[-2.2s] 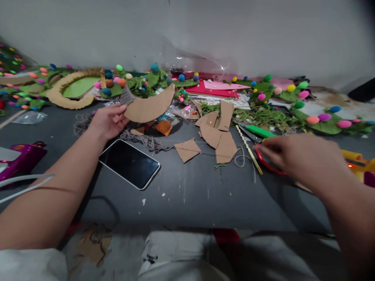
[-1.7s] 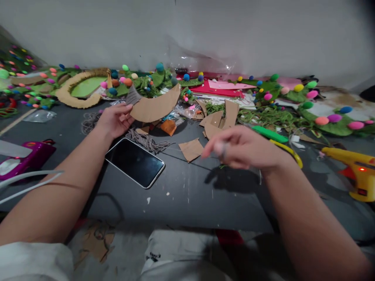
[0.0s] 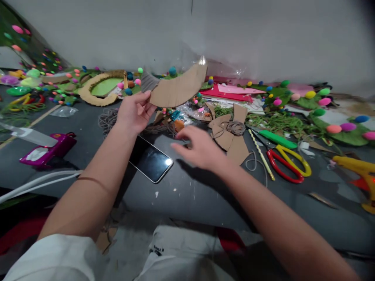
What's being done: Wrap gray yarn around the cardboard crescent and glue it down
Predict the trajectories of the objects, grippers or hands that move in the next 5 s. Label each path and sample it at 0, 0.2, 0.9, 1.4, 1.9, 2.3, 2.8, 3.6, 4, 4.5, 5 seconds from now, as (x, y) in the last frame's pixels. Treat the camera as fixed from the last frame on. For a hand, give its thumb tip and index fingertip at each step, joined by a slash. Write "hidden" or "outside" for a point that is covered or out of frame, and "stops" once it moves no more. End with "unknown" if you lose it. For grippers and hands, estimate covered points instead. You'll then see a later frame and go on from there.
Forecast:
cardboard crescent: (175, 92) (173, 91) (169, 89) (169, 89) (170, 90) (170, 90) (171, 91) (218, 120) (220, 126) (218, 141) (219, 142)
working length of gray yarn: (235, 128) (235, 128) (235, 128) (235, 128) (235, 128) (235, 128) (235, 128) (249, 124) (302, 109) (232, 130) (234, 131)
left hand: (151, 94)/(148, 91) (146, 94)/(143, 90) (144, 93)/(141, 89) (144, 93)/(142, 89) (145, 92)/(142, 89) (145, 93)/(142, 89) (146, 93)/(143, 89) (198, 110)/(194, 108) (201, 114)/(197, 111) (212, 125)/(210, 119) (214, 127)/(213, 121)
right hand: (174, 143)/(180, 139) (136, 155)/(152, 140) (124, 162)/(143, 138) (126, 162)/(144, 136) (127, 163)/(144, 140) (128, 163)/(143, 141) (128, 163)/(143, 143) (241, 123)/(239, 124) (309, 92)/(309, 101) (224, 130)/(218, 128) (222, 128)/(221, 129)

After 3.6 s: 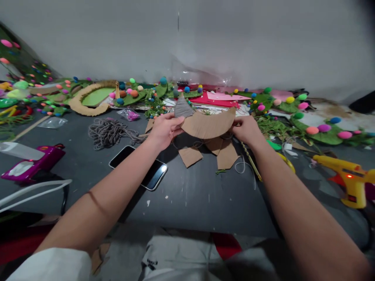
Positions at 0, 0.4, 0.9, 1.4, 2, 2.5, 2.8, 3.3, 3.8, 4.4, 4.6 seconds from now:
cardboard crescent: (206, 126) (209, 133) (207, 147) (207, 148) (207, 148) (207, 150) (206, 150) (207, 151) (208, 153) stops
working length of gray yarn: (236, 130) (279, 115) (218, 137) stops
left hand: (187, 119)/(183, 116) (189, 122)/(187, 119) (199, 132)/(198, 126) (202, 134)/(201, 128) (203, 135)/(200, 128) (205, 138)/(202, 128) (201, 135)/(201, 127) (201, 135)/(203, 127) (205, 139)/(203, 127) (203, 136)/(203, 130) (204, 139)/(203, 130)
right hand: (229, 129)/(227, 129) (283, 100)/(284, 108) (211, 137)/(205, 135) (209, 135)/(208, 136) (207, 137)/(209, 137) (207, 137)/(209, 139) (207, 136)/(208, 137) (204, 135)/(212, 128) (205, 135)/(213, 129) (203, 137)/(210, 132) (203, 137)/(210, 132)

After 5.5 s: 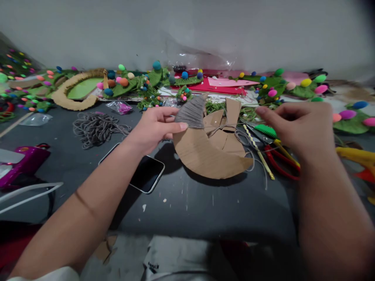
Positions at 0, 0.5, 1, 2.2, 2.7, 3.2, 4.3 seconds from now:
cardboard crescent: (204, 159) (224, 169) (234, 167) (268, 172) (246, 122) (240, 101) (214, 96)
working length of gray yarn: (247, 134) (244, 143) (226, 132) (229, 131) (216, 135) (205, 139) (206, 133)
left hand: (188, 125)/(189, 117) (202, 133)/(200, 125) (212, 135)/(210, 128) (208, 141)/(213, 132) (205, 127)/(202, 119) (203, 121)/(200, 120) (198, 117)/(197, 113)
right hand: (258, 114)/(276, 128) (242, 111)/(225, 119) (219, 136)/(222, 145) (229, 128)/(231, 138) (212, 136)/(212, 130) (212, 135)/(208, 139) (211, 131)/(209, 142)

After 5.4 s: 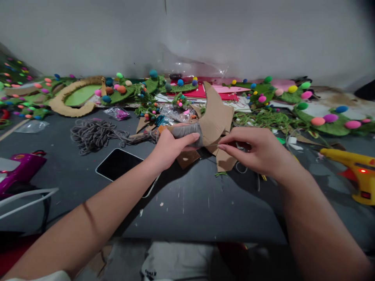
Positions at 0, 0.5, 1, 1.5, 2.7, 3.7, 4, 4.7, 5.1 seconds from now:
cardboard crescent: (214, 121) (220, 159) (220, 160) (211, 137) (219, 171) (244, 206) (238, 116) (212, 109) (217, 123)
working length of gray yarn: (239, 156) (238, 155) (240, 160) (243, 153) (217, 136) (225, 160) (233, 192) (235, 199) (235, 195)
left hand: (201, 135)/(197, 129) (209, 154)/(206, 147) (208, 150)/(207, 146) (203, 137)/(201, 136) (204, 160)/(202, 156) (184, 169)/(197, 165) (195, 136)/(199, 131) (194, 125)/(193, 122) (202, 137)/(197, 132)
right hand: (222, 148)/(220, 149) (217, 145)/(217, 142) (218, 143)/(216, 143) (216, 150)/(218, 155) (219, 149)/(221, 155) (217, 155)/(222, 163) (211, 147)/(205, 148) (201, 151)/(193, 147) (205, 153)/(203, 153)

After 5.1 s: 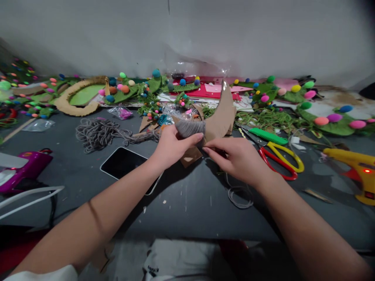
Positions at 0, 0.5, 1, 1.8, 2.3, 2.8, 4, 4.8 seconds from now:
cardboard crescent: (219, 122) (220, 155) (220, 154) (226, 166) (240, 196) (237, 113) (186, 103) (253, 141)
working length of gray yarn: (237, 194) (243, 164) (244, 164) (247, 147) (246, 161) hidden (228, 175) (225, 183)
left hand: (204, 136)/(199, 132) (210, 153)/(206, 140) (208, 152)/(203, 138) (205, 160)/(204, 144) (202, 173)/(204, 157) (196, 132)/(192, 121) (203, 133)/(206, 138) (209, 153)/(214, 131)
right hand: (208, 152)/(205, 152) (223, 141)/(223, 142) (227, 138)/(225, 139) (236, 133)/(241, 133) (244, 147)/(248, 149) unknown

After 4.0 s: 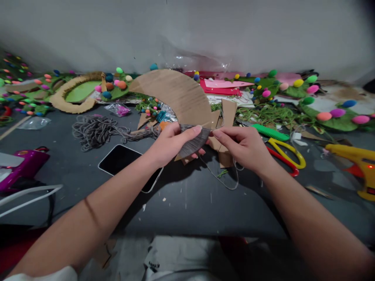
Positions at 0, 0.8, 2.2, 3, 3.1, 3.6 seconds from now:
cardboard crescent: (185, 98) (255, 137) (223, 106) (220, 122) (220, 115) (217, 106)
working length of gray yarn: (229, 172) (225, 180) (229, 169) (225, 174) (225, 174) (232, 171)
left hand: (203, 129)/(206, 135) (209, 150)/(214, 127) (202, 128)/(200, 122) (205, 141)/(215, 129) (206, 146)/(214, 124) (210, 128)/(210, 113)
right hand: (215, 134)/(213, 145) (200, 139)/(199, 139) (215, 125)/(218, 138) (212, 127)/(219, 148) (213, 126)/(221, 146) (216, 127)/(224, 141)

